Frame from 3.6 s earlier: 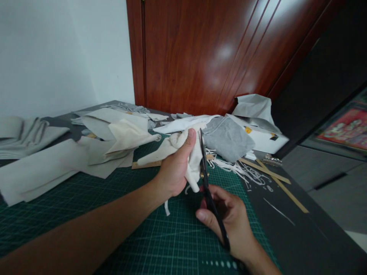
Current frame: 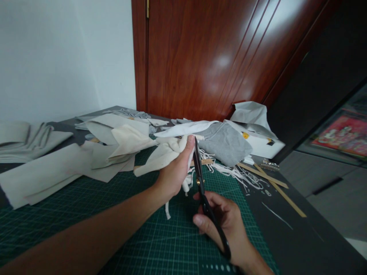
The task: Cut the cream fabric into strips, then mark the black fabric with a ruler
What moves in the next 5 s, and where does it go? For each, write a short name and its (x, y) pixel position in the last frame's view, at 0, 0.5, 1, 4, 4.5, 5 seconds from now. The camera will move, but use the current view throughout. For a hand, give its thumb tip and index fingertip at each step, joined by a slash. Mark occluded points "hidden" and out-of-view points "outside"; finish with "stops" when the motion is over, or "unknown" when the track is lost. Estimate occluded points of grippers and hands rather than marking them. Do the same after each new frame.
cream fabric piece: hidden hidden (160, 151) hidden hidden (171, 157)
right hand: (191, 224)/(192, 203) (195, 214)/(198, 198) (192, 221)/(195, 201) (189, 229)/(190, 204) (191, 230)/(191, 207) (192, 231)/(190, 208)

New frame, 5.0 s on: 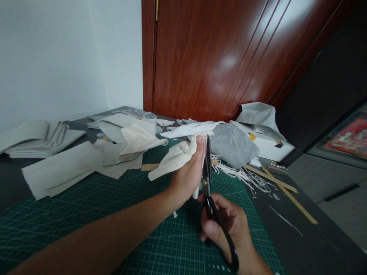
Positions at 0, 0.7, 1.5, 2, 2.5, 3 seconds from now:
right hand: (200, 229)/(198, 206) (204, 228)/(196, 204) (201, 227)/(195, 205) (197, 224)/(196, 205) (196, 223)/(196, 204) (195, 221)/(196, 205)

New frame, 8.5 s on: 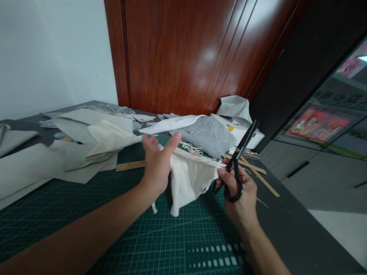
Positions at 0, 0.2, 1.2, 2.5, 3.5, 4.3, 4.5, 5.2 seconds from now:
black tailor's scissors: (235, 159) (220, 160) (217, 161) (201, 172) (182, 184) (186, 182) stops
cream fabric piece: (189, 176) (189, 195) (182, 196) (166, 170) (165, 181) (171, 190) stops
left hand: (182, 137)/(160, 124) (207, 173)/(208, 140) (202, 169)/(199, 167) (167, 127)/(168, 138) (166, 127)/(167, 138) (176, 136)/(173, 142) stops
right hand: (219, 168)/(222, 163) (207, 176)/(210, 168) (201, 181)/(207, 169) (193, 204)/(191, 183) (175, 223)/(174, 200) (179, 217)/(174, 198) (181, 216)/(175, 199) (183, 217)/(175, 197)

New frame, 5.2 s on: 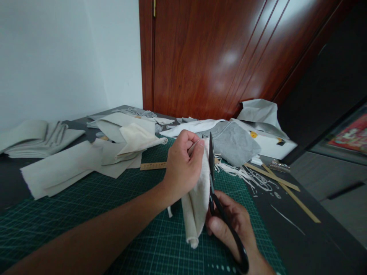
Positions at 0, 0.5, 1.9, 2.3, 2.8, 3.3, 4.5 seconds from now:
black tailor's scissors: (211, 189) (212, 189) (212, 189) (211, 189) (211, 188) (211, 188) (239, 161)
cream fabric piece: (197, 195) (198, 195) (196, 197) (195, 197) (195, 197) (195, 196) (205, 175)
left hand: (204, 142)/(200, 147) (203, 142)/(200, 147) (203, 140)/(199, 146) (203, 140)/(199, 145) (203, 140)/(199, 146) (203, 140)/(200, 146) (259, 223)/(237, 232)
right hand: (209, 225)/(198, 202) (207, 223)/(199, 206) (198, 222)/(200, 209) (196, 220)/(201, 210) (198, 215)/(199, 210) (196, 221)/(200, 211) (228, 176)/(231, 171)

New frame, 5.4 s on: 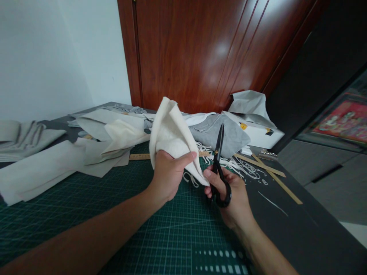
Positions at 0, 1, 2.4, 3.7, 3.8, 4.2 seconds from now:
black tailor's scissors: (217, 160) (224, 158) (219, 158) (214, 159) (213, 160) (194, 171)
cream fabric piece: (174, 139) (192, 168) (183, 161) (179, 157) (174, 154) (142, 134)
left hand: (199, 153)/(193, 156) (211, 179)/(210, 166) (211, 171)/(212, 163) (208, 164)/(205, 165) (203, 159)/(200, 161) (176, 130)/(171, 139)
right hand: (204, 169)/(207, 170) (209, 173)/(217, 166) (208, 173)/(211, 168) (199, 179)/(204, 171) (199, 180)/(203, 173) (192, 211)/(185, 183)

